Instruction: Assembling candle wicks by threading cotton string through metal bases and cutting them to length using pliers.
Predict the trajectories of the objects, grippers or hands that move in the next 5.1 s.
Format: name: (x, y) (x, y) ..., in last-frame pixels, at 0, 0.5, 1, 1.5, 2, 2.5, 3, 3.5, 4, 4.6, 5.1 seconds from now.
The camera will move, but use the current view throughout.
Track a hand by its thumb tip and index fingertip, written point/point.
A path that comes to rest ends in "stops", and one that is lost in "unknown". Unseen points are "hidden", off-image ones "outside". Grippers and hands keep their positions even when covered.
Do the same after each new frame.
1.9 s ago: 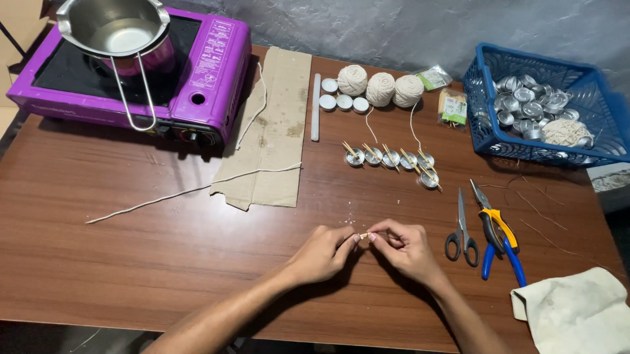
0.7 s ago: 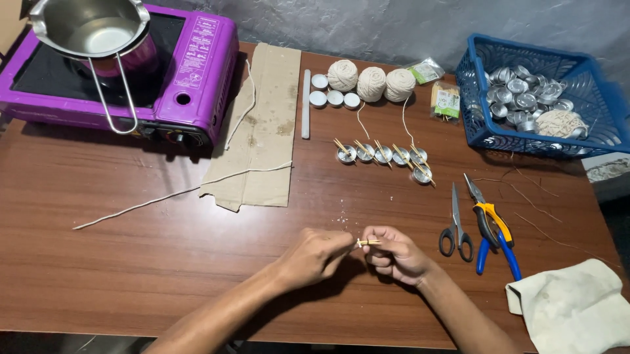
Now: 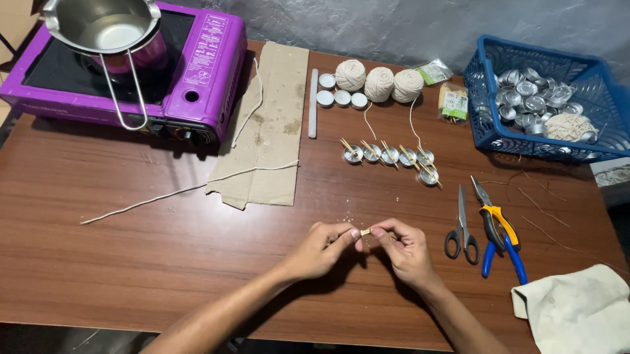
wooden toothpick wick holder with wick and wire: (364, 232) (364, 228) (363, 230) (363, 230) (360, 224) (363, 221) (368, 232) (371, 238) (363, 227) (361, 221) (358, 219)
blue-handled wire cutters: (499, 248) (499, 248) (499, 248) (499, 248) (499, 248) (499, 248) (499, 248) (499, 257) (517, 271) (518, 267) (543, 280)
left hand: (362, 233)/(364, 247) (352, 239)/(349, 237) (351, 242)/(347, 243) (356, 236)/(347, 245) (352, 228)/(353, 239) (351, 224)/(356, 239) (356, 232)/(353, 250) (358, 239)/(354, 257) (352, 230)/(344, 247) (350, 224)/(344, 242) (349, 222)/(345, 241)
right hand: (369, 226)/(360, 228) (378, 221)/(369, 226) (374, 224)/(366, 229) (372, 223)/(365, 226) (368, 220)/(356, 220) (366, 228)/(356, 230) (484, 233)/(485, 232) (487, 266)/(507, 266) (519, 281)/(528, 282) (517, 270)/(527, 276) (548, 294)/(554, 292)

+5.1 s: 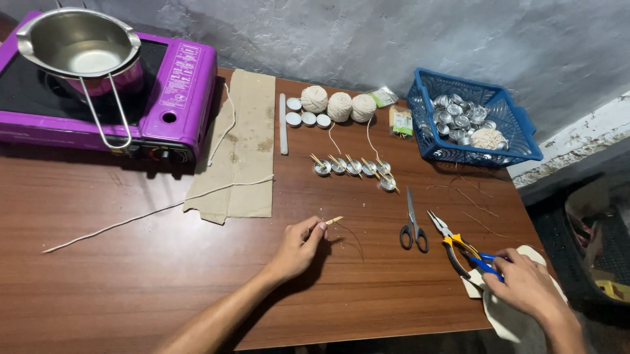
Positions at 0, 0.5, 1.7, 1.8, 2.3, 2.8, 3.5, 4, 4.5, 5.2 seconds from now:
blue-handled wire cutters: (483, 262) (481, 254) (476, 273) (476, 273) (472, 252) (505, 253) (361, 242) (355, 239) (358, 238) (353, 236)
yellow and black needle-nose pliers: (453, 241) (453, 241) (440, 211) stops
right hand: (488, 272)/(492, 271) (487, 261)/(488, 270) (459, 228)/(459, 225) (459, 228)/(460, 225) (460, 258)/(479, 258) (499, 263)/(509, 258) (356, 248)/(373, 250) (348, 243)/(364, 242) (349, 241)/(366, 241) (345, 241)/(359, 236)

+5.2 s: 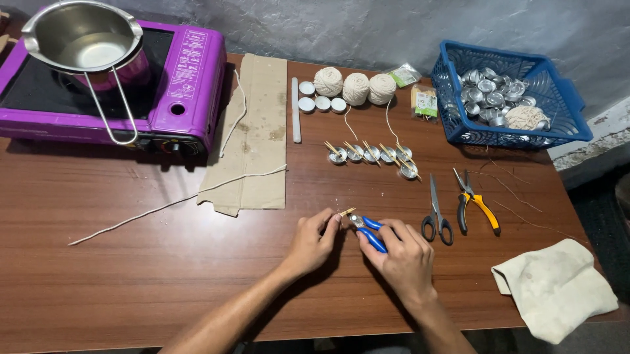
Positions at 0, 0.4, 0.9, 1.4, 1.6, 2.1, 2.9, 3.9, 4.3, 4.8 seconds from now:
blue-handled wire cutters: (368, 230) (362, 231) (360, 232) (383, 225) (399, 218) (406, 213) stops
right hand: (361, 234)/(376, 229) (354, 237)/(370, 239) (353, 236)/(369, 245) (375, 229)/(390, 235) (391, 222)/(406, 224) (377, 218)/(382, 211) (341, 208)/(338, 211) (357, 214)/(352, 204) (349, 215)/(345, 210) (349, 217)/(346, 213)

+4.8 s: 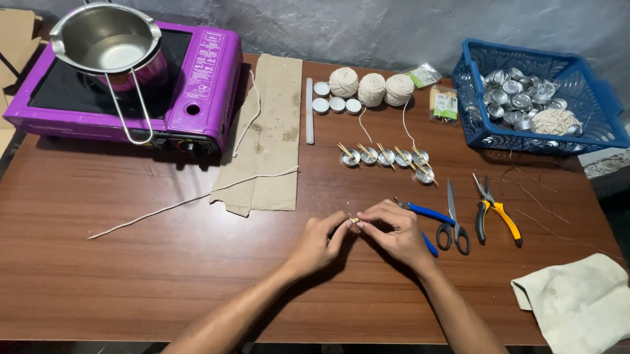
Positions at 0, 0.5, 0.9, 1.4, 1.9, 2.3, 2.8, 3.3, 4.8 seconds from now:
yellow and black needle-nose pliers: (491, 206) (491, 206) (491, 206) (491, 206) (491, 206) (491, 206) (491, 206) (491, 207) (399, 230)
right hand: (358, 223)/(356, 219) (358, 223)/(354, 220) (363, 223)/(360, 219) (363, 224)/(360, 221) (436, 207)/(442, 201) (440, 237)/(461, 235) (459, 223)/(473, 217) (472, 221)/(504, 213) (390, 245)/(406, 235)

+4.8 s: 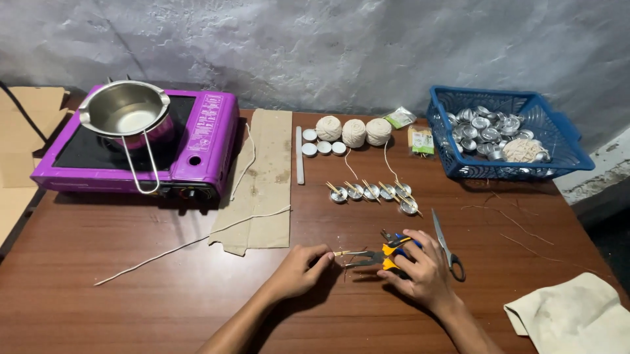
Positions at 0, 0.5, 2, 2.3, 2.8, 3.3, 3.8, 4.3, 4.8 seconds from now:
wooden toothpick wick holder with wick and wire: (341, 254) (345, 257) (346, 262) stops
left hand: (332, 254)/(335, 267) (336, 258)/(337, 271) (338, 261)/(338, 274) stops

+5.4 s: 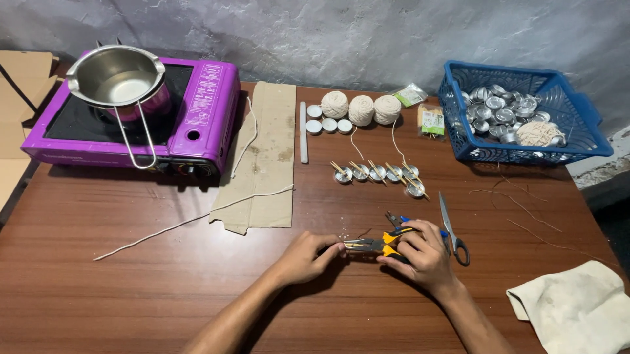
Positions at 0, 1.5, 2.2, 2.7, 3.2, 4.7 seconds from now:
yellow and black needle-nose pliers: (386, 245) (391, 247) (391, 246) (391, 245) (391, 247) (410, 236)
right hand: (378, 260)/(399, 251) (382, 253)/(394, 233) (383, 251)/(396, 234) (383, 253)/(394, 234) (380, 254)/(396, 236) (403, 249)/(419, 244)

